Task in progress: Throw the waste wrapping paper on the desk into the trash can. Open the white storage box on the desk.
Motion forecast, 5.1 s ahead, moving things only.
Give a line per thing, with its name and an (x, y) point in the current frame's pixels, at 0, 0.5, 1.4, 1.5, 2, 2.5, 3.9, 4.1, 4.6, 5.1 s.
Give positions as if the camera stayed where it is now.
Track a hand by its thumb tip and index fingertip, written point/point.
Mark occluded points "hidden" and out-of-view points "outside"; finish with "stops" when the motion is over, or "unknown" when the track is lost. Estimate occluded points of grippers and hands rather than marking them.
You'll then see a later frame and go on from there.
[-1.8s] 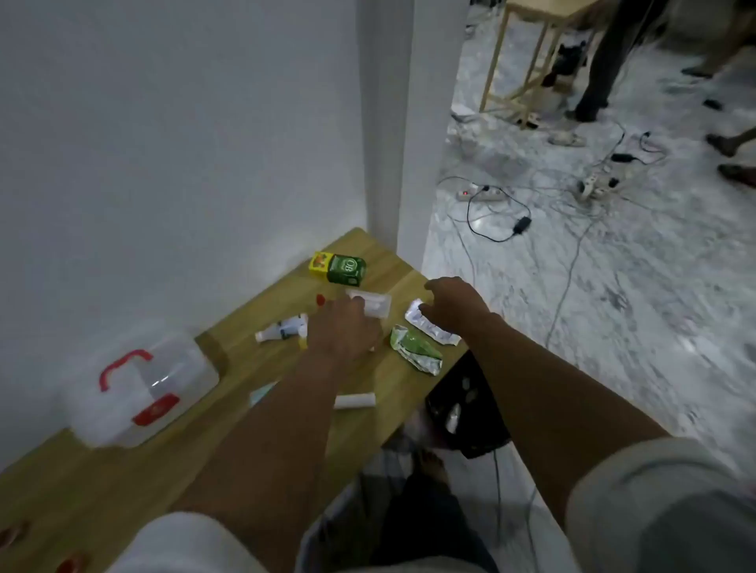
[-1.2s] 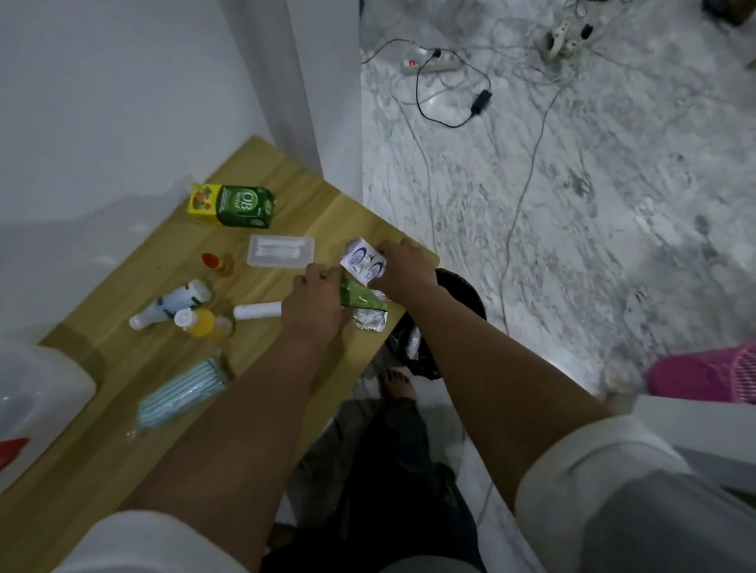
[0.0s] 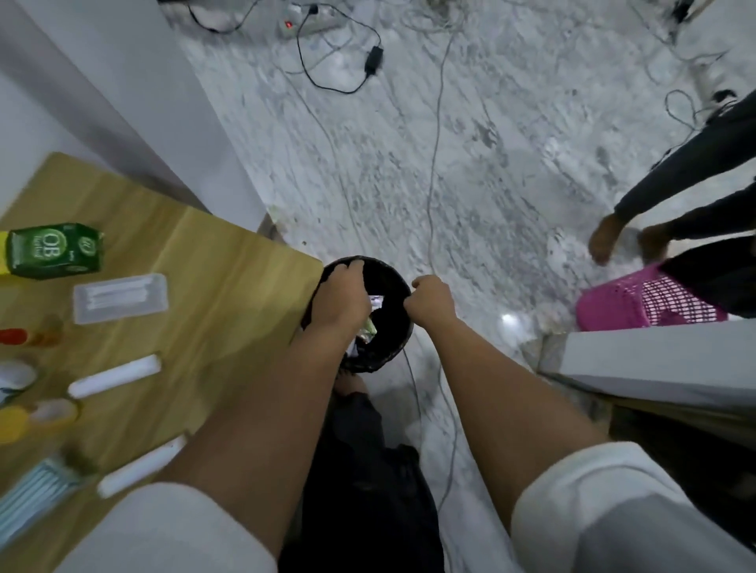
left hand: (357, 290)/(359, 263) (72, 329)/(67, 299) outside outside outside outside outside outside outside outside
right hand: (417, 308)/(412, 305) (172, 309)/(192, 264) outside outside outside outside outside outside outside outside

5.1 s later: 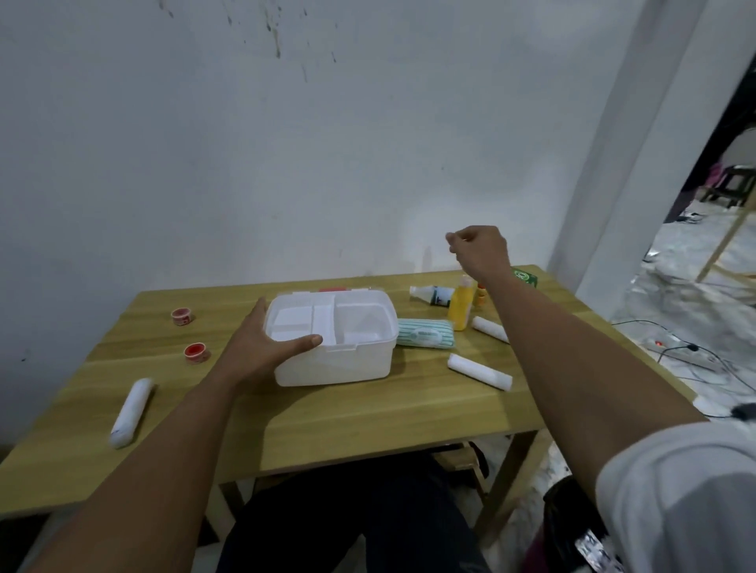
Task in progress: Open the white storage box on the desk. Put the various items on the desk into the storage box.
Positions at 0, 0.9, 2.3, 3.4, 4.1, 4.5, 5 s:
white storage box with red handle: (333, 340) (354, 316) (338, 339) (337, 338) (341, 331) stops
green and yellow carton: (524, 279) (502, 269) (364, 314) (348, 327) (354, 321) stops
small clear plastic case: (526, 309) (526, 309) (526, 309) (526, 309) (526, 309) (523, 303) (423, 261)
left hand: (322, 338)/(277, 298) (340, 316)/(316, 278) (323, 335)/(284, 295) (327, 333)/(284, 293) (329, 329)/(296, 290) (328, 328)/(305, 294) (328, 324)/(302, 286)
right hand: (447, 234)/(449, 245) (513, 284)/(521, 274) (379, 316)/(369, 290) (355, 325)/(349, 311) (519, 281)/(511, 275) (536, 322)/(546, 305) (425, 278)/(432, 251)

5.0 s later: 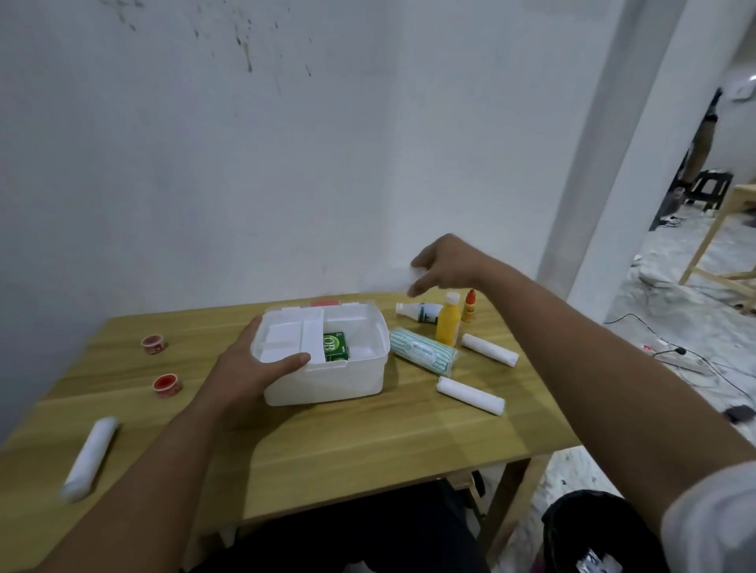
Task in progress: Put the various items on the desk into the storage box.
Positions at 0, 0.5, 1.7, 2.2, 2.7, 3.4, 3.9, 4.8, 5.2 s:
small clear plastic case: (408, 280) (334, 333) hidden hidden hidden hidden hidden hidden hidden
pack of blue face masks: (422, 351) hidden (418, 331) (364, 343) hidden hidden hidden hidden hidden
yellow bottle with white cap: (449, 319) (449, 319) (449, 319) (449, 319) (449, 319) (446, 327) (386, 282) (352, 329) (352, 329)
left hand: (308, 353)/(279, 311) (307, 357)/(270, 313) (307, 354)/(273, 313) (308, 354)/(275, 311) (307, 356)/(272, 313) (307, 354)/(278, 313) (307, 355)/(275, 311) (307, 357)/(264, 314) (307, 358)/(267, 313)
right hand: (410, 298)/(417, 268) (342, 352)/(341, 327) (431, 346)/(426, 323) (372, 347)/(363, 329) (338, 358)/(334, 358) (445, 300)/(445, 288) (389, 259)/(392, 246) (398, 285)/(392, 279) (425, 328)/(420, 304)

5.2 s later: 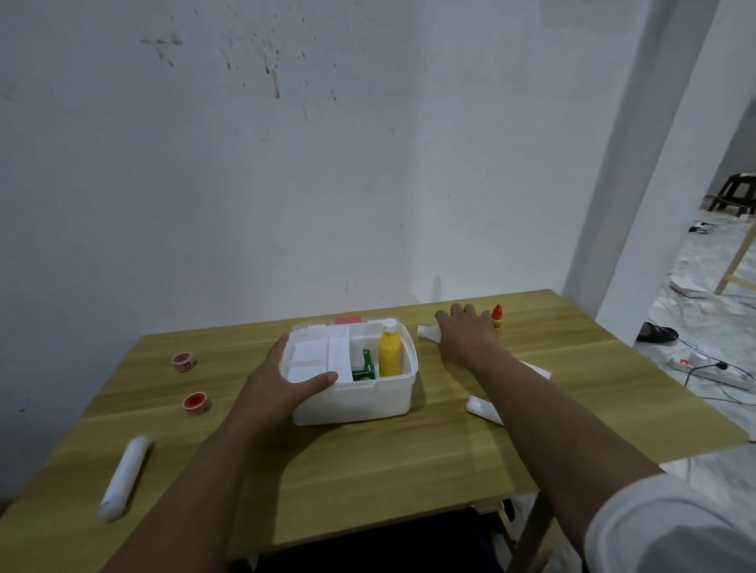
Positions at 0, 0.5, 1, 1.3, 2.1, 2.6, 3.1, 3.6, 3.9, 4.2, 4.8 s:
white bottle with green label: (435, 333) (434, 297) (394, 343) (394, 357) (397, 345) stops
small orange bottle with red cap: (496, 319) (496, 319) (496, 319) (496, 319) (489, 322) (370, 323) (377, 356) stops
white gauze roll: (536, 371) (536, 371) (536, 371) (536, 371) (536, 371) hidden hidden hidden hidden hidden (514, 392)
left hand: (336, 378)/(294, 331) (335, 376)/(297, 330) (335, 376)/(298, 331) (338, 377)/(298, 331) (337, 364)/(305, 324) (338, 365)/(301, 328) (337, 365)/(299, 329) (336, 364)/(300, 329) (339, 363)/(302, 328) (340, 362)/(308, 326) (341, 363)/(315, 328)
right hand: (451, 345)/(445, 320) (431, 301)/(437, 275) (392, 351)/(388, 323) (400, 366)/(387, 346) (488, 320)/(489, 315) (368, 320)/(366, 308) (386, 332)/(374, 336) (386, 342)/(376, 344) (383, 347)/(380, 354) (400, 302)/(384, 305) (497, 387)/(493, 372)

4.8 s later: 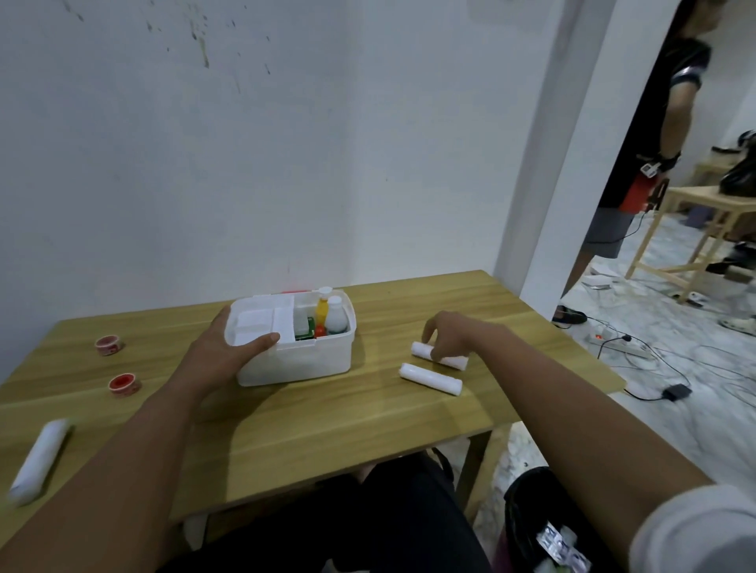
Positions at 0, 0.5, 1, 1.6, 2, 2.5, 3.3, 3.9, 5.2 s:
white gauze roll: (439, 356) (406, 340) (342, 298) (344, 319) (344, 322) (343, 326) (343, 326) (343, 326) hidden
white gauze roll: (430, 379) (400, 349) (328, 308) (332, 322) (325, 324) stops
bright red tape roll: (123, 384) (123, 384) (123, 384) (123, 384) (123, 384) (129, 374) (108, 353) (106, 361) hidden
pale red tape roll: (109, 345) (109, 345) (109, 345) (109, 345) (109, 345) (109, 345) (119, 344) (120, 352) (162, 356)
left hand: (277, 334)/(252, 303) (278, 335)/(247, 305) (276, 335)/(246, 305) (277, 335)/(246, 305) (253, 317)/(227, 303) (139, 374)/(144, 373) (128, 361)/(114, 338) (116, 365)/(118, 351) (165, 355)/(157, 344)
right hand: (427, 353)/(426, 342) (385, 345)/(389, 325) (325, 290)/(339, 270) (321, 324)/(327, 313) (324, 315)/(337, 294) (313, 350)/(339, 287) (319, 345)/(339, 284) (316, 340)/(330, 288) (325, 338)/(327, 293)

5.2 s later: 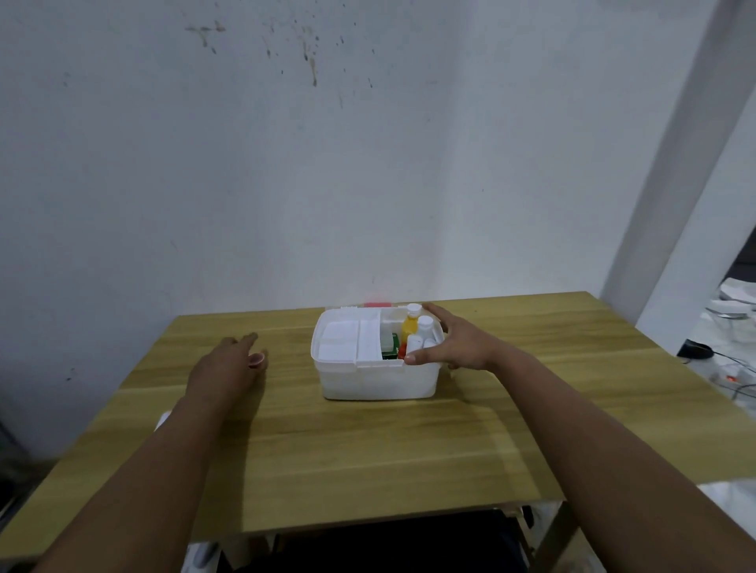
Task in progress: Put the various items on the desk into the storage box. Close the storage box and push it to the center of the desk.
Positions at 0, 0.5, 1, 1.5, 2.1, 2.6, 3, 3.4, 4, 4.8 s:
white gauze roll: (163, 421) (163, 421) (163, 421) (163, 421) (194, 398) (217, 381) (368, 325) (368, 340) (367, 347) hidden
bright red tape roll: hidden (310, 302) hidden hidden (326, 354) (326, 354) (326, 354) (326, 354) (326, 354) hidden
pale red tape roll: (256, 359) (321, 299) (351, 341) (350, 344) (345, 346) (345, 346) (345, 346) (345, 346) (345, 346) hidden
left hand: (259, 359)/(253, 347) (332, 300)/(325, 294) (352, 336)/(337, 341) (349, 342)/(349, 335) (233, 359)/(222, 358) (227, 378)/(217, 365) (378, 314)/(363, 301) (372, 305)/(349, 314) (333, 278)/(332, 312) (355, 342)/(337, 307)
right hand: (413, 361)/(416, 312) (404, 361)/(419, 305) (406, 361)/(422, 305) (407, 360)/(423, 306) (408, 360)/(422, 306) (406, 361)/(424, 305) (410, 361)/(419, 308) (410, 353)/(422, 304) (422, 274)/(418, 311) (389, 355)/(410, 311)

